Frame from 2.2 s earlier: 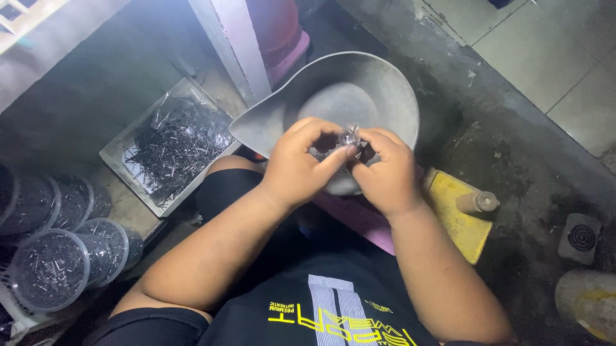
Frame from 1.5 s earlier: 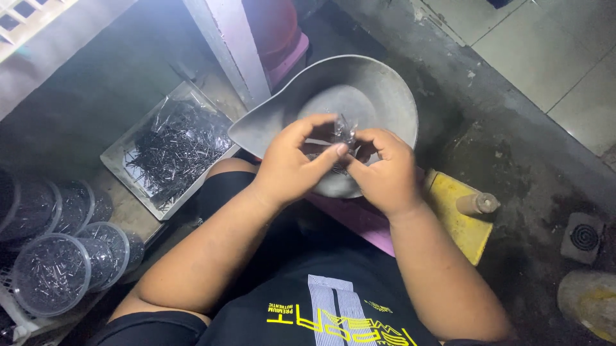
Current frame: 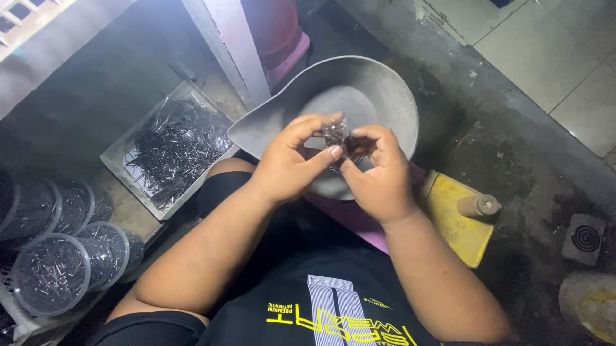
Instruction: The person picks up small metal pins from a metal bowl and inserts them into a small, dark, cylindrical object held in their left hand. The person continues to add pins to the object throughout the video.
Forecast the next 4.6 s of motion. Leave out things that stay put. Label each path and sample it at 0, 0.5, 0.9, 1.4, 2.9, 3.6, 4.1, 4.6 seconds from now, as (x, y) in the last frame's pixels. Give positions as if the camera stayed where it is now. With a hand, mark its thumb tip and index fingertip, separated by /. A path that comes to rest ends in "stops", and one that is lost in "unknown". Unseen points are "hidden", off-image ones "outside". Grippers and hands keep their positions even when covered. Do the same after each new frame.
small dark cylindrical packet of pins: (336, 135) (339, 135) (338, 138) (345, 144) (344, 145) (333, 144) (333, 149) (332, 150)
left hand: (338, 150)/(333, 123) (342, 148)/(336, 134) (343, 150)/(334, 137) (335, 142)/(336, 137) (335, 136)/(335, 133) (311, 138)/(308, 130) (314, 148)/(302, 140) (319, 143)/(303, 136)
right hand: (340, 155)/(355, 132) (343, 153)/(346, 124) (342, 161)/(350, 133) (348, 161)/(348, 125) (344, 163)/(335, 140) (338, 155)/(341, 138) (339, 159)/(336, 138) (340, 163)/(339, 143)

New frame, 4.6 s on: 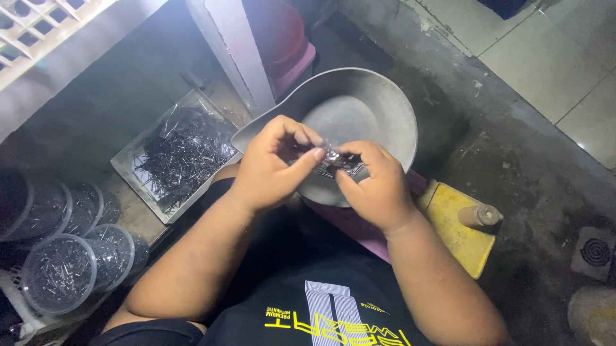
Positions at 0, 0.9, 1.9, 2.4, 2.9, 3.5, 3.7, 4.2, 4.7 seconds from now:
small dark cylindrical packet of pins: (333, 158) (331, 156) (327, 158) (330, 158) (327, 148) (323, 144) (321, 139) (325, 139) (327, 145)
left hand: (320, 150)/(304, 144) (316, 144)/(318, 138) (318, 138)/(315, 141) (325, 148)/(324, 144) (326, 151)/(316, 135) (320, 147)/(314, 131) (319, 146)/(312, 125) (320, 147)/(318, 130) (319, 144)/(324, 131)
right hand: (341, 170)/(340, 150) (342, 168)/(341, 143) (326, 168)/(328, 152) (329, 174)/(320, 149) (326, 162)/(328, 138) (330, 159)/(331, 149) (332, 159)/(333, 146) (334, 158)/(337, 142) (329, 161)/(333, 131)

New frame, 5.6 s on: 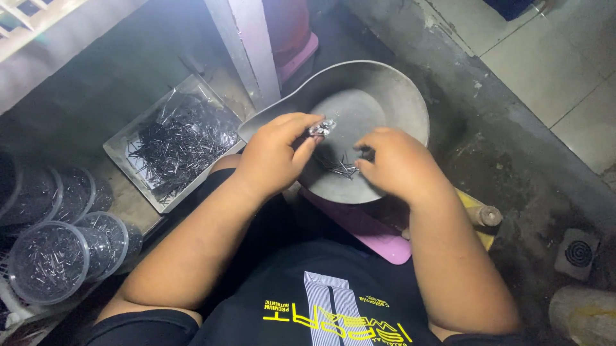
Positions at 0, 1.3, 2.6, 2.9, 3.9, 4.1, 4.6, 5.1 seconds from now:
small dark cylindrical packet of pins: (321, 128) (320, 136) (331, 144) (330, 142) (333, 144) (328, 139) (318, 138) (314, 130)
left hand: (317, 137)/(322, 120) (328, 144)/(323, 127) (328, 157)/(339, 130) (328, 157)/(336, 129) (338, 156)/(344, 131) (338, 148)/(339, 132) (325, 145)/(331, 125) (320, 141)/(324, 121)
right hand: (360, 161)/(359, 146) (357, 144)/(359, 137) (375, 139)/(365, 125) (378, 139)/(365, 126) (373, 114)/(363, 98) (378, 129)/(369, 113) (351, 175)/(354, 165) (349, 172)/(354, 168)

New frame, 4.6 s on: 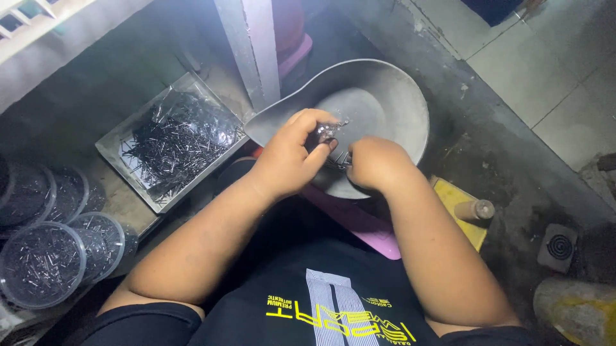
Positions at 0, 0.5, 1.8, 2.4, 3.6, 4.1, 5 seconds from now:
small dark cylindrical packet of pins: (323, 134) (318, 127) (336, 136) (318, 124) (329, 134) (338, 135) (340, 140)
small metal pins: hidden hidden hidden hidden (353, 142) (361, 125) (357, 126)
left hand: (330, 141)/(336, 121) (325, 137)/(328, 117) (334, 151)/(341, 124) (320, 136)/(325, 110) (326, 151)/(329, 124) (330, 151)/(334, 122) (334, 157)/(342, 125)
right hand: (352, 171)/(354, 162) (350, 168)/(354, 165) (369, 126)/(361, 118) (357, 138)/(353, 128) (360, 146)/(354, 141) (370, 132)/(366, 124) (367, 124)/(356, 112)

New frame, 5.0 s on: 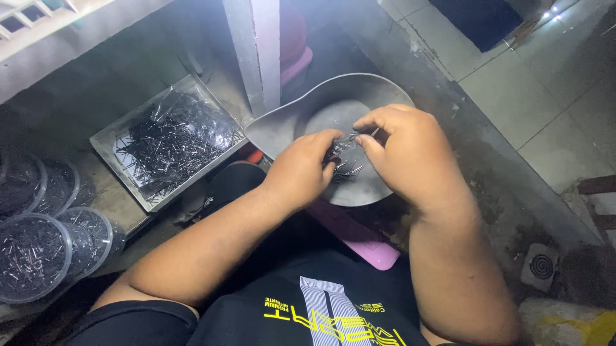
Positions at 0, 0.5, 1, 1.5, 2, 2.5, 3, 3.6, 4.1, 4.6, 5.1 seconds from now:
small dark cylindrical packet of pins: (337, 149) (336, 147) (335, 149) (320, 136) (320, 138) (323, 141) (338, 149) (349, 156) stops
small metal pins: hidden hidden hidden hidden hidden (342, 163) (367, 137) (372, 133) (366, 135) stops
left hand: (330, 165)/(339, 135) (331, 165)/(337, 135) (333, 165)/(338, 135) (323, 145)/(329, 126) (323, 147)/(329, 136) (324, 150)/(329, 140) (337, 160)/(341, 139) (348, 168)/(351, 144) stops
right hand: (364, 134)/(354, 123) (368, 132)/(364, 116) (363, 134)/(349, 117) (355, 162)/(352, 151) (337, 180)/(342, 171) (347, 164)/(349, 161) (369, 124)/(362, 131) (380, 124)/(377, 127) (371, 131)/(369, 131) (370, 127)/(368, 125) (370, 129)/(366, 124)

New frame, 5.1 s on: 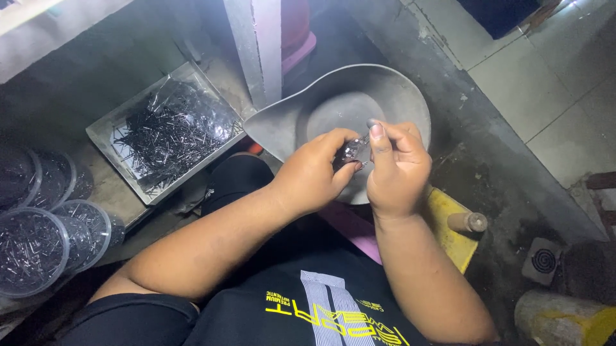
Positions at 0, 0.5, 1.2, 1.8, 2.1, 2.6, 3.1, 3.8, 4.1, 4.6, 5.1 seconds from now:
small dark cylindrical packet of pins: (351, 150) (352, 151) (343, 147) (321, 133) (320, 134) (325, 133) (323, 136) (335, 144) stops
small metal pins: hidden hidden hidden hidden hidden hidden (353, 146) (360, 134) stops
left hand: (353, 165)/(354, 139) (351, 165)/(357, 137) (343, 162)/(348, 140) (319, 144)/(329, 122) (323, 144)/(323, 119) (328, 147)/(327, 124) (328, 150)/(328, 125) (337, 159)/(338, 128) (339, 159)/(341, 129) (333, 161)/(340, 132) (331, 160)/(339, 132)
right hand: (375, 125)/(372, 120) (376, 143)/(376, 120) (348, 151)/(360, 131) (347, 172)/(355, 163) (342, 173)/(351, 163) (352, 174)/(357, 169) (356, 151)/(354, 145) (375, 136)/(372, 122) (376, 139)/(367, 129) (378, 139)/(371, 130) (383, 135)/(377, 125)

